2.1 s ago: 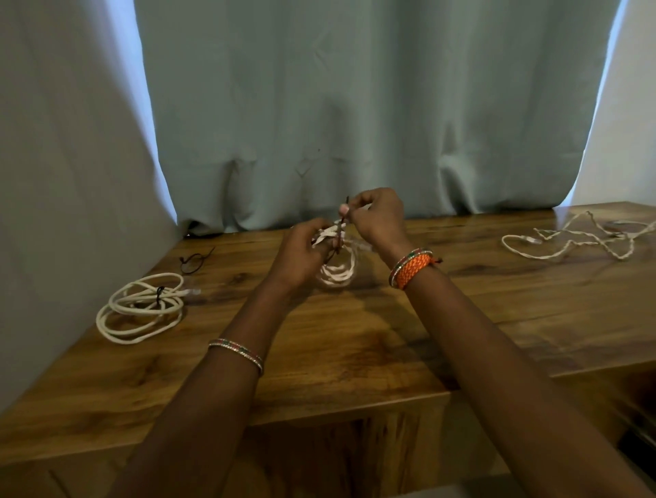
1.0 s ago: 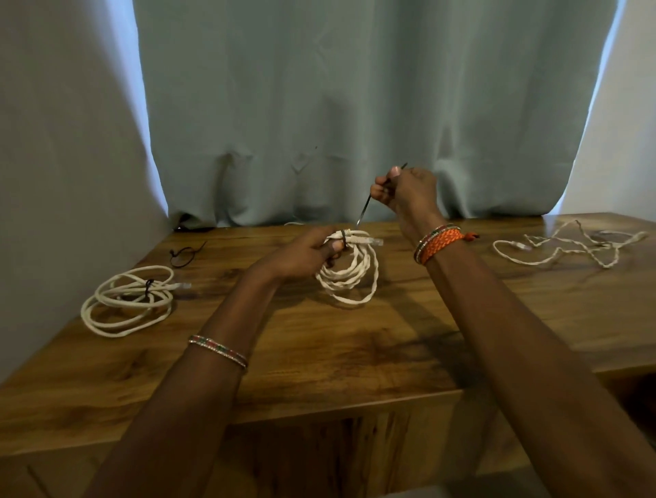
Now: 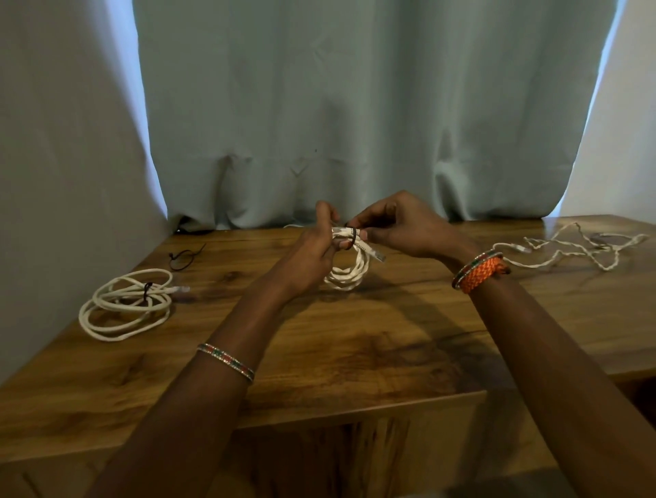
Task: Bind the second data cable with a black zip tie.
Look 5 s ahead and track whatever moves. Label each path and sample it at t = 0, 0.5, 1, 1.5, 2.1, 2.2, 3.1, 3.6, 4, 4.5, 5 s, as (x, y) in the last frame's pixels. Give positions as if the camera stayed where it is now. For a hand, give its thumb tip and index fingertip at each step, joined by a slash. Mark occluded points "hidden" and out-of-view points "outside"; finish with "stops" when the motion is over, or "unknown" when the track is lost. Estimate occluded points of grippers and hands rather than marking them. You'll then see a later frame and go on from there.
coiled twisted white data cable: (350, 259) (355, 262) (352, 272) (349, 272) (346, 267) (343, 268) (336, 273) (339, 276) (340, 276) (335, 269) (336, 265)
black zip tie: (354, 233) (353, 231) (352, 239) (347, 243) (346, 239) (342, 241) (342, 242) (343, 247) (348, 249) (342, 244) (341, 241)
left hand: (344, 238)/(340, 221) (348, 231)/(340, 212) (349, 241)/(345, 231) (342, 241)/(338, 236) (338, 230)/(342, 234) (337, 231)/(340, 242) (333, 234)/(340, 242) (338, 237)/(340, 243) (340, 248)/(349, 246) (329, 256)/(339, 253) (324, 241)/(328, 234)
right hand: (359, 233)/(348, 223) (363, 220)/(352, 221) (360, 235)/(353, 231) (347, 226)/(349, 234) (348, 223)/(349, 230) (344, 225)/(347, 231) (335, 251)/(329, 236) (336, 252)/(343, 254) (343, 250)/(351, 258) (337, 242)/(342, 249) (337, 242)/(346, 246)

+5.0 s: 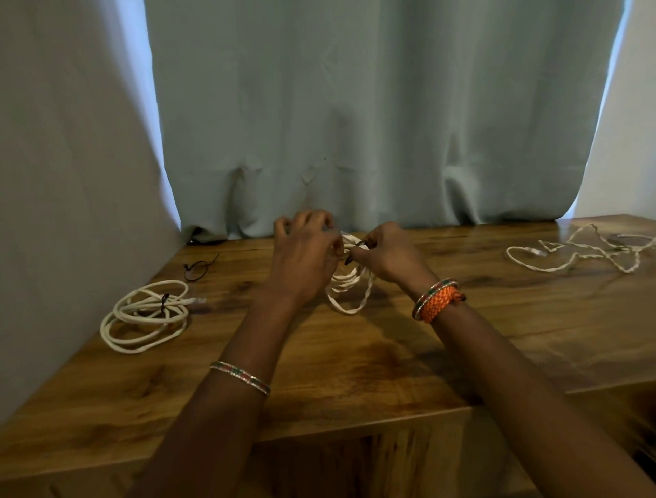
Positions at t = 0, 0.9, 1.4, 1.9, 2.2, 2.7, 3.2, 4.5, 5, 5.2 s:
coiled twisted white data cable: (350, 274) (344, 273) (333, 291) (329, 292) (318, 280) (323, 281) (325, 286) (320, 286) (322, 294) (320, 291)
black zip tie: (354, 249) (346, 256) (333, 266) (324, 257) (311, 250) (314, 244) (318, 247) (323, 256) (330, 254) (331, 249)
left hand: (338, 250)/(341, 243) (326, 246)/(327, 241) (333, 238)/(329, 246) (330, 223)/(329, 239) (308, 215)/(306, 230) (312, 213)/(310, 229) (320, 213)/(320, 226) (324, 217)/(323, 230) (330, 220)/(327, 233) (330, 215)/(328, 230)
right hand: (350, 250)/(359, 254) (346, 253)/(349, 256) (333, 263)/(341, 277) (324, 262)/(325, 262) (344, 245)/(328, 231) (368, 222)/(356, 224) (320, 244)/(308, 256) (328, 251)/(327, 243) (323, 272)/(329, 259) (320, 263)/(318, 256)

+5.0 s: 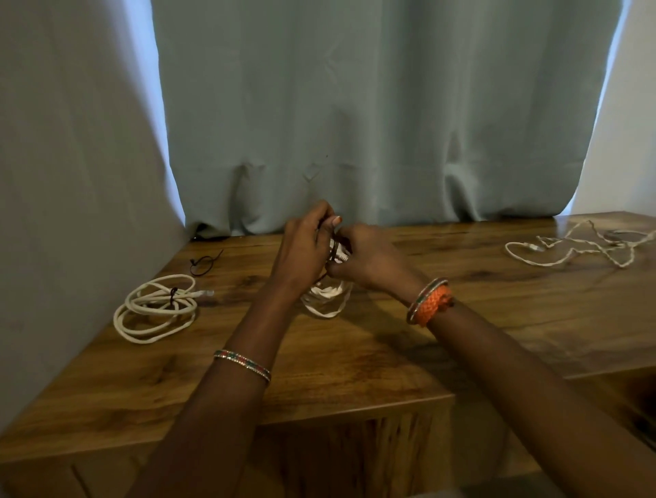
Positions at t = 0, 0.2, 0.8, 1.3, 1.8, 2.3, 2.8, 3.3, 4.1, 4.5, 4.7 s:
coiled twisted white data cable: (327, 286) (325, 284) (341, 273) (354, 267) (339, 261) (340, 281) (333, 273) (340, 287) (313, 283) (317, 274) (313, 273)
black zip tie: (334, 247) (335, 243) (340, 242) (348, 230) (327, 227) (334, 228) (331, 229) (337, 228) (305, 260) (315, 252) (315, 253)
left hand: (334, 215)/(332, 228) (335, 210)/(332, 225) (333, 213)/(337, 224) (343, 214)/(354, 219) (306, 192)/(314, 208) (331, 211)/(335, 219) (328, 192)/(331, 196) (324, 208)/(329, 222) (292, 222)/(294, 236) (298, 210)/(297, 226) (297, 212)/(298, 219)
right hand: (327, 266)/(333, 253) (324, 257)/(323, 250) (336, 231)/(335, 219) (350, 205)/(347, 202) (343, 192)/(347, 202) (333, 221)/(332, 223) (331, 211)/(331, 216) (336, 211)/(340, 219) (306, 276)/(310, 274) (314, 265)/(314, 264) (308, 276)/(304, 274)

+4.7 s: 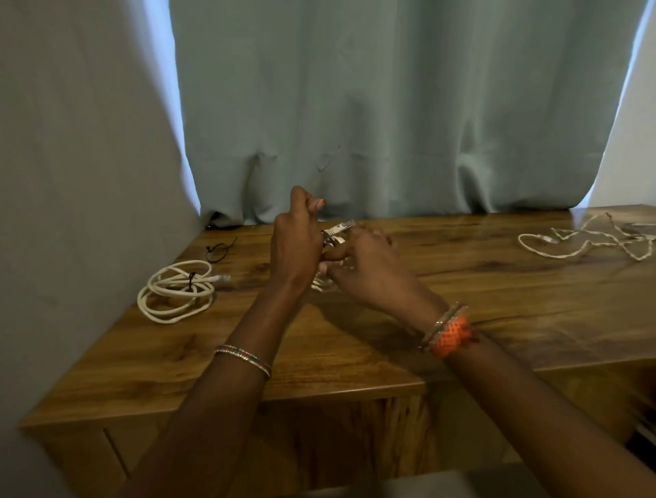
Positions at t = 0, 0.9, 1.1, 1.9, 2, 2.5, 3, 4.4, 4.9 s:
coiled twisted white data cable: (326, 259) (379, 290) (377, 285) (351, 276) (350, 274) (352, 276) (333, 279) (336, 273) (346, 280)
black zip tie: (328, 239) (365, 256) (361, 251) (346, 240) (341, 239) (338, 241) (337, 239) (338, 236) (335, 246)
left hand: (312, 199)/(312, 206) (369, 206)/(363, 212) (364, 204)/(360, 211) (350, 218)/(346, 231) (347, 215)/(343, 230) (338, 219)/(347, 227) (335, 228)/(340, 236) (336, 219)/(344, 223) (338, 228)/(339, 234)
right hand: (321, 262)/(318, 260) (372, 283)/(360, 299) (375, 279)/(360, 287) (349, 235)/(353, 241) (348, 234)/(348, 236) (343, 230)/(335, 224) (336, 227)/(344, 230) (342, 225)/(353, 202) (342, 232)/(349, 213)

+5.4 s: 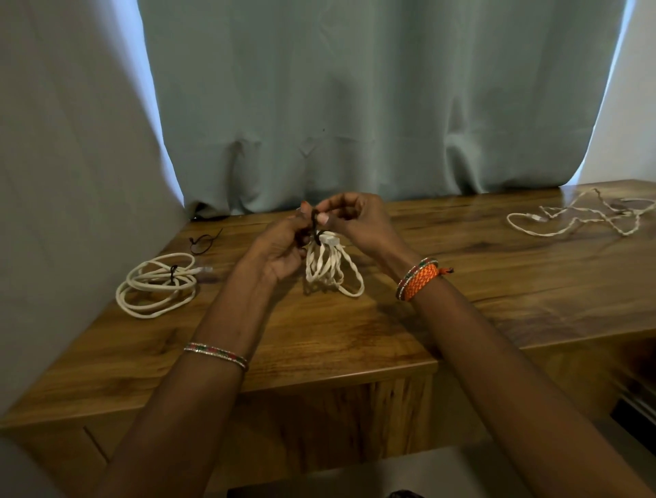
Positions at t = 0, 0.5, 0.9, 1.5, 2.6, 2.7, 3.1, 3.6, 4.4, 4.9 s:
coiled twisted white data cable: (331, 263) (312, 253) (321, 260) (309, 229) (324, 226) (322, 226) (321, 211) (320, 207) (328, 262) (324, 259)
black zip tie: (315, 228) (303, 216) (310, 225) (296, 206) (324, 235) (321, 238) (317, 227) (325, 226) (317, 230) (318, 229)
left hand: (311, 205)/(324, 215) (294, 199)/(313, 209) (307, 204)/(321, 207) (278, 187)/(289, 205) (316, 223)/(319, 245) (314, 230)/(318, 247) (320, 220)/(325, 240) (325, 226)/(321, 247) (314, 234)/(309, 254) (310, 223)/(321, 220)
right hand: (319, 217)/(318, 212) (322, 203)/(306, 212) (312, 209)/(312, 210) (302, 214)/(313, 217) (328, 237)/(327, 243) (324, 239)/(322, 243) (314, 234)/(323, 232) (337, 238)/(331, 218) (319, 249)/(310, 224) (317, 234)/(314, 222)

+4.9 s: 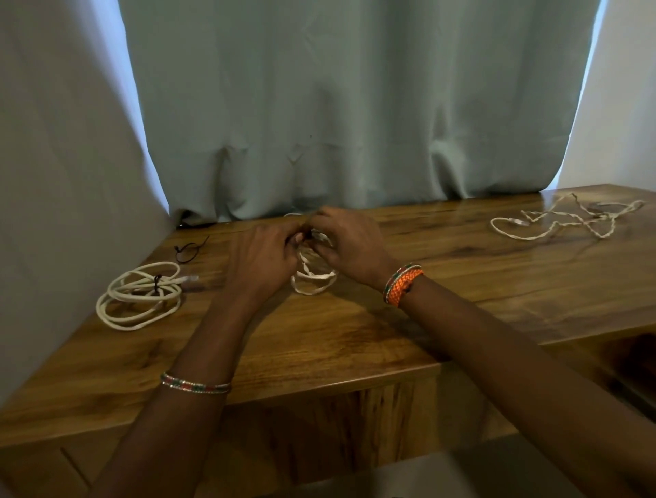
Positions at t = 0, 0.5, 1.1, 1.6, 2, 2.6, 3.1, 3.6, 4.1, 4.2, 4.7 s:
coiled twisted white data cable: (313, 266) (301, 264) (305, 255) (308, 263) (315, 248) (309, 272) (316, 276) (320, 264) (322, 284) (320, 284) (320, 293)
black zip tie: (306, 235) (296, 238) (300, 240) (308, 235) (331, 219) (319, 231) (326, 238) (327, 218) (312, 255) (309, 255) (313, 260)
left hand: (298, 230)/(308, 227) (293, 224)/(306, 234) (295, 224)/(294, 242) (303, 228)/(305, 233) (293, 215)/(305, 212) (315, 246)/(320, 236) (320, 243)/(325, 236) (319, 229)/(324, 219) (318, 239)/(328, 245) (301, 229)/(319, 245) (296, 225)/(307, 233)
right hand: (305, 241)/(302, 229) (296, 236)/(299, 237) (298, 236)/(298, 230) (305, 236)/(305, 231) (321, 230)/(328, 233) (314, 239)/(324, 242) (318, 236)/(328, 244) (319, 215)/(324, 224) (314, 219)/(312, 236) (313, 230)/(311, 237) (302, 251)/(312, 254)

